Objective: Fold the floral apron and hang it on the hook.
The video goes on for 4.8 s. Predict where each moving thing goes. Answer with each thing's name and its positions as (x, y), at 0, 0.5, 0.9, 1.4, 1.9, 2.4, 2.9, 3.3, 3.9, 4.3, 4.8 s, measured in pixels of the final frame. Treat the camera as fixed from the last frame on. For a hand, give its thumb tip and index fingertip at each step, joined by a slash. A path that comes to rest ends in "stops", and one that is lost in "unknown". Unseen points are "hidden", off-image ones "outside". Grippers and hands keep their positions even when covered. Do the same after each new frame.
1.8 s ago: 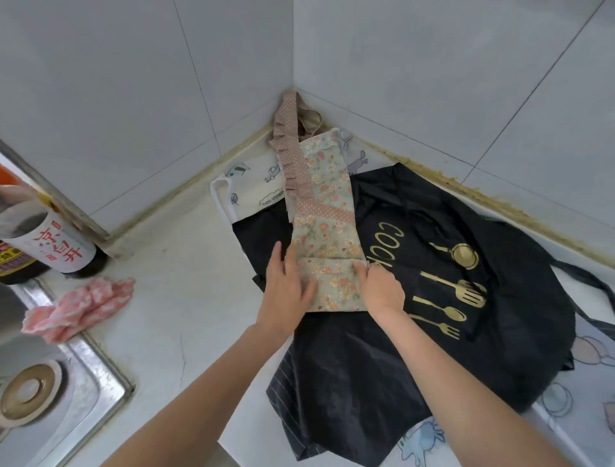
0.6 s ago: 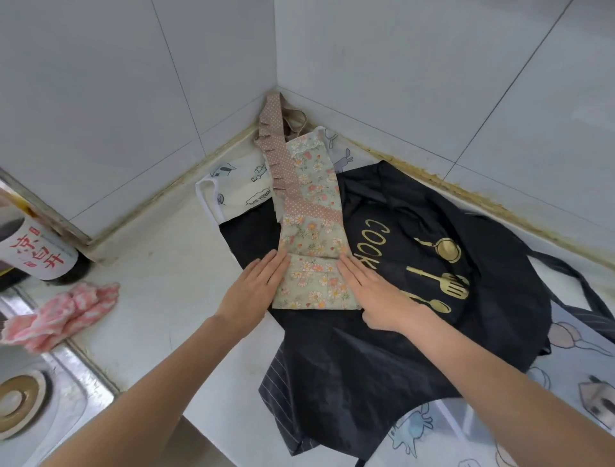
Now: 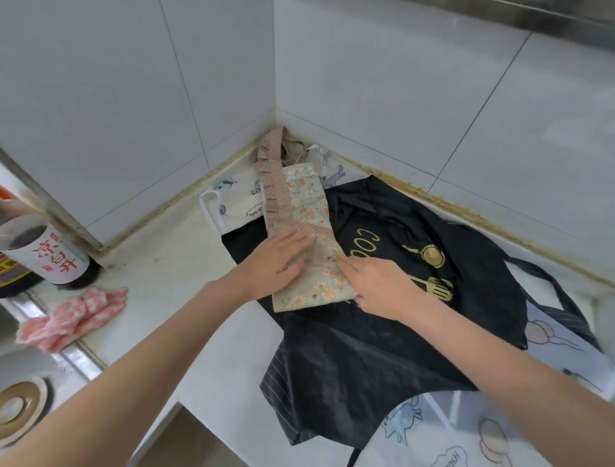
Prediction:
floral apron with pink dotted straps: (306, 221) (300, 263) (300, 256) (295, 244) (295, 245) (297, 264) (291, 260) (292, 258) (279, 257) (290, 253) (292, 246)
left hand: (307, 262)/(311, 237) (269, 270)/(294, 292) (289, 283)/(275, 283) (300, 318)/(298, 274) (289, 333)/(294, 273) (278, 288)/(272, 274) (268, 262)/(250, 277) (279, 244)/(272, 250) (266, 258)/(257, 248) (276, 238)/(275, 242) (282, 215)/(267, 187)
right hand: (352, 292)/(339, 259) (340, 338)/(351, 331) (311, 287)/(328, 287) (322, 318)/(313, 268) (322, 319)/(311, 266) (315, 286)/(308, 261) (320, 263)/(315, 238) (315, 312)/(292, 264) (303, 292)/(284, 266) (296, 260)/(292, 245) (308, 208)/(292, 188)

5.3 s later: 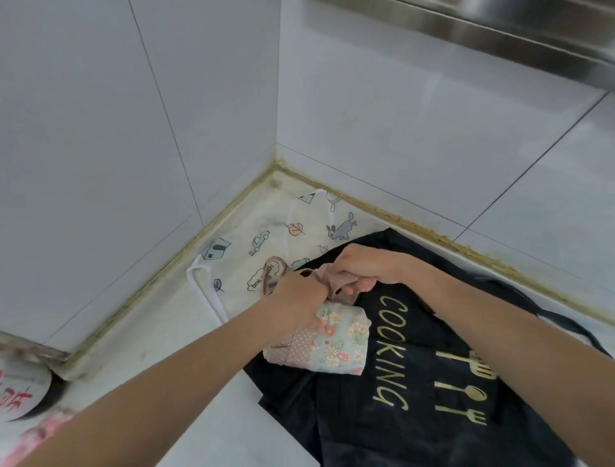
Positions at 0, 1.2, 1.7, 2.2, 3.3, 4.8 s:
floral apron with pink dotted straps: (325, 335) (312, 341) (327, 326) (376, 317) (340, 230) (381, 220)
left hand: (331, 326)/(320, 294) (318, 325)/(302, 324) (323, 327)/(318, 319) (379, 322)/(384, 323) (312, 207)/(359, 223) (400, 227)/(416, 225)
right hand: (330, 270)/(340, 287) (343, 340)/(360, 361) (351, 361)/(343, 326) (375, 314)/(368, 294) (430, 286)/(426, 265) (405, 251)/(397, 235)

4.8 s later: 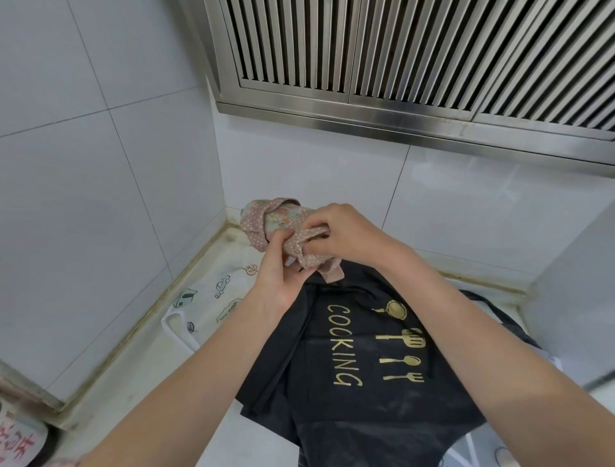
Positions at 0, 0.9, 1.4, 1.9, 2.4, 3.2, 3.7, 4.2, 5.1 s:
floral apron with pink dotted straps: (288, 231) (303, 227) (299, 244) (276, 266) (280, 271) (305, 242) (288, 227) (345, 219) (327, 242)
left hand: (302, 234)/(313, 232) (296, 232)/(306, 234) (287, 259)/(303, 256) (273, 260)/(276, 243) (279, 263)/(275, 240) (287, 214)/(297, 225) (271, 205)/(249, 211) (341, 249)/(325, 250) (317, 210)/(309, 199)
right hand: (303, 244)/(298, 237) (359, 249)/(356, 241) (348, 233)/(338, 241) (348, 270)/(348, 251) (373, 238)/(366, 218) (314, 267)/(290, 257) (269, 257)/(271, 240) (327, 227)/(324, 231) (329, 248)/(335, 237)

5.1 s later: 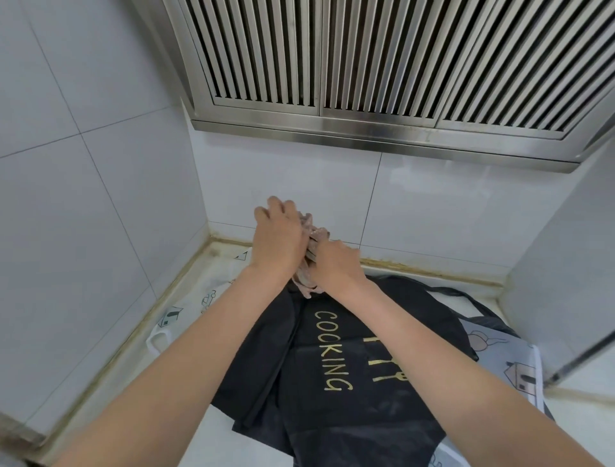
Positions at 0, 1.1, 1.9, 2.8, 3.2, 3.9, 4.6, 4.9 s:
floral apron with pink dotted straps: (307, 250) (300, 263) (318, 291) (327, 279) (314, 284) (329, 269) (361, 273) (370, 275)
left hand: (296, 220)/(287, 210) (282, 238)/(285, 226) (294, 260)/(310, 243) (304, 268)/(312, 261) (287, 253)/(291, 244) (318, 259)/(318, 254) (350, 273)/(345, 241) (359, 276)/(351, 242)
right hand: (310, 256)/(315, 245) (309, 263)/(318, 267) (311, 263)/(338, 273) (336, 247)/(354, 264) (328, 261)/(334, 270) (358, 229)/(361, 218) (382, 217)/(393, 243) (397, 250)/(399, 253)

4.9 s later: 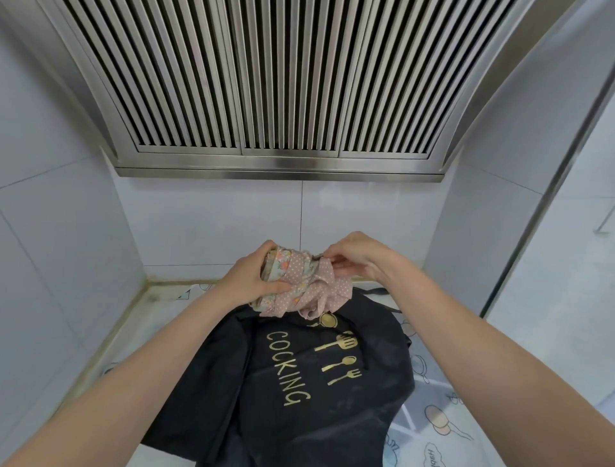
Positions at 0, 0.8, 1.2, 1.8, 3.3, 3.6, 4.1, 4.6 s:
floral apron with pink dotted straps: (302, 283) (305, 276) (292, 227) (285, 199) (367, 220) (442, 228) outside outside
left hand: (293, 286)/(282, 258) (294, 269)/(286, 247) (276, 230)/(276, 228) (272, 204)/(270, 208) (347, 209)/(336, 193) (417, 210)/(403, 194) outside/(612, 221) outside
right hand: (321, 258)/(322, 260) (351, 217)/(351, 203) (323, 239)/(331, 237) (308, 216)/(310, 223) (435, 178)/(440, 169) (527, 170)/(505, 172) outside outside

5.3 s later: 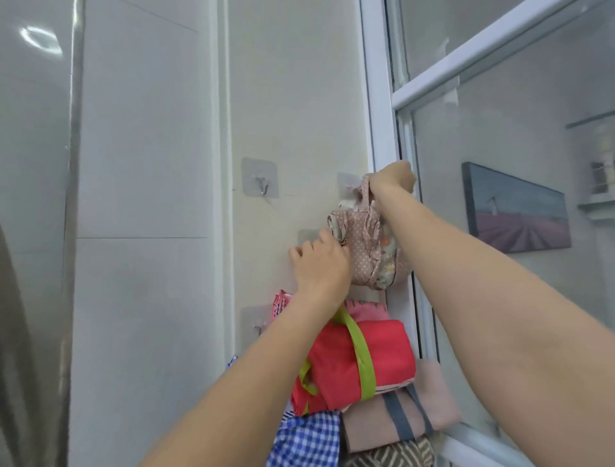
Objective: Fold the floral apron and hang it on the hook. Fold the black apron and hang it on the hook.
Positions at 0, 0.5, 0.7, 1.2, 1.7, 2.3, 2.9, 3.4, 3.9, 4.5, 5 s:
floral apron with pink dotted straps: (368, 246) (366, 270) (369, 268) (298, 334) hidden hidden hidden hidden hidden hidden hidden
left hand: (339, 237)/(326, 238) (338, 280)/(320, 288) (337, 280)/(322, 288) outside/(41, 464) unknown
right hand: (373, 181)/(377, 178) (359, 207)/(364, 216) (383, 207)/(378, 215) outside unknown

